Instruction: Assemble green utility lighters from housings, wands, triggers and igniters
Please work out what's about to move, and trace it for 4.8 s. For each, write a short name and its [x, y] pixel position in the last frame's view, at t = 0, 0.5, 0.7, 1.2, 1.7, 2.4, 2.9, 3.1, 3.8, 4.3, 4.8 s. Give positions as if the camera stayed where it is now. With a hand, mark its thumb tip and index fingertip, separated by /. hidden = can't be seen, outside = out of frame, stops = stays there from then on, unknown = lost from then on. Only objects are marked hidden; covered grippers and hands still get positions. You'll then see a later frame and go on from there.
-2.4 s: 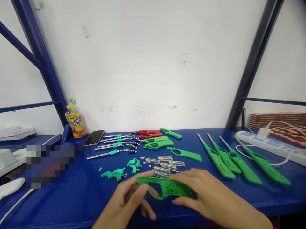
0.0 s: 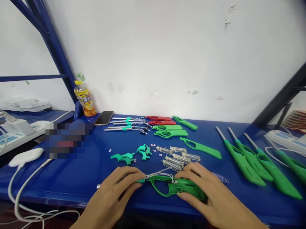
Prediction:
metal wand with teal collar and wires: [139, 181] [139, 179] [140, 179] [138, 179] [141, 179] [141, 181] [126, 179] stops
teal plastic trigger: [116, 157] [116, 157] [116, 157] [116, 157] [116, 157] [116, 157] [116, 157] [120, 156] [150, 172] [168, 186] [170, 185]
left hand: [139, 181]/[147, 176] [134, 180]/[151, 174] [131, 182]/[153, 175] [130, 183]/[154, 177] [137, 180]/[152, 176] [136, 180]/[153, 176] [121, 155]/[129, 146] [121, 158]/[127, 152] [143, 167]/[144, 168] [158, 179]/[162, 184] [161, 177]/[167, 181]
right hand: [179, 192]/[174, 181] [179, 192]/[174, 182] [180, 190]/[173, 182] [181, 190]/[174, 182] [182, 190]/[180, 182] [184, 187]/[179, 188] [184, 185]/[180, 186] [184, 185]/[180, 186] [184, 186]/[182, 188] [185, 185]/[182, 187] [183, 187]/[180, 188]

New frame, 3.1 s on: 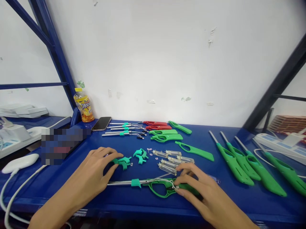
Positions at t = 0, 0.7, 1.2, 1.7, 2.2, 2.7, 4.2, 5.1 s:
teal plastic trigger: [117, 161] [145, 174] [163, 189] [165, 188] [166, 186] [166, 186] [167, 188] [169, 188]
left hand: [117, 162]/[123, 157] [138, 169]/[140, 171] [154, 183]/[157, 188] [156, 180]/[162, 184] [146, 179]/[162, 180] [161, 189]/[165, 186] [160, 188]/[168, 184] [163, 188]/[169, 183]
right hand: [179, 188]/[175, 189] [179, 188]/[176, 191] [179, 188]/[177, 190] [177, 190]/[175, 192] [179, 188]/[177, 191] [177, 190]/[179, 194] [175, 191]/[181, 198] [178, 194]/[181, 199]

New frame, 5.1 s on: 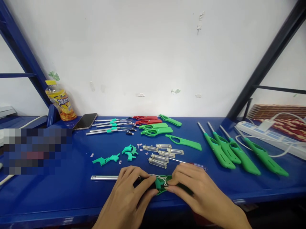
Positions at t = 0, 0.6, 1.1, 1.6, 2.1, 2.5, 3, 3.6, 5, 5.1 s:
left hand: [153, 184]/[159, 177] [151, 184]/[158, 179] [153, 182]/[160, 179] [152, 181]/[158, 177] [153, 184]/[158, 170] [151, 185]/[156, 168] [114, 145]/[117, 144] [119, 161]/[123, 159] [137, 139]/[141, 140] [137, 139]/[141, 138]
right hand: [168, 187]/[172, 191] [168, 186]/[173, 191] [170, 188]/[171, 194] [169, 185]/[169, 189] [177, 172]/[176, 178] [178, 173]/[178, 179] [166, 157]/[163, 161] [157, 153]/[157, 153] [148, 146]/[148, 144] [148, 146]/[148, 143]

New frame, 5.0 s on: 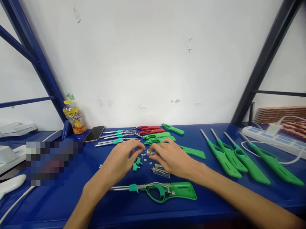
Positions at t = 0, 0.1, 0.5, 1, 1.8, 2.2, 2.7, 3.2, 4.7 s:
metal wand with teal collar and wires: [133, 188] [133, 188] [133, 188] [133, 188] [133, 188] [133, 188] [133, 188] hidden [103, 186]
clear plastic fuel tank: [152, 153] [152, 152] [152, 151] [151, 152] [150, 157] [152, 153] [157, 151] [168, 168] [168, 164]
small metal clip: hidden hidden [145, 150] [145, 149] [144, 154] [146, 152] [152, 150] hidden hidden
left hand: [141, 149]/[145, 150] [141, 149]/[145, 147] [141, 150]/[144, 152] [141, 146]/[145, 149] [135, 151]/[138, 159] [138, 147]/[137, 154] [150, 148]/[146, 150] [151, 183]/[159, 181] [153, 183]/[156, 188]
right hand: [151, 156]/[152, 153] [151, 156]/[151, 153] [150, 155]/[150, 151] [149, 157]/[148, 151] [148, 162]/[153, 163] [149, 155]/[154, 156] [158, 157]/[157, 155] [168, 189]/[169, 184] [164, 177]/[172, 175]

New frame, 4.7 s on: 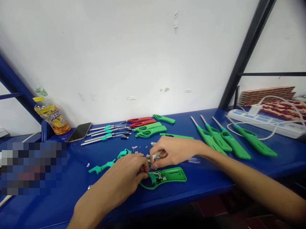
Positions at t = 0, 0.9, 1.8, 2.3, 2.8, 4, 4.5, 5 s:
green lighter housing half: [163, 177] [163, 176] [163, 176] [161, 174] [157, 171] stops
metal wand with teal collar and wires: [89, 188] [94, 186] [96, 186] [99, 181] [95, 178] stops
left hand: [145, 175]/[147, 179] [142, 172]/[146, 179] [141, 171]/[147, 179] [134, 172]/[144, 173] [144, 164]/[145, 164] [143, 153]/[145, 160] stops
right hand: [154, 168]/[163, 165] [158, 175]/[165, 173] [158, 173]/[163, 173] [155, 172]/[162, 171] [150, 164]/[156, 165] [152, 156]/[154, 159] [152, 155]/[155, 158] [153, 158]/[155, 161]

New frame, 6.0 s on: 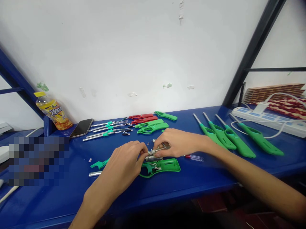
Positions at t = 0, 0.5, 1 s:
right hand: [156, 156]/[160, 158] [154, 157]/[162, 161] [154, 158]/[167, 160]

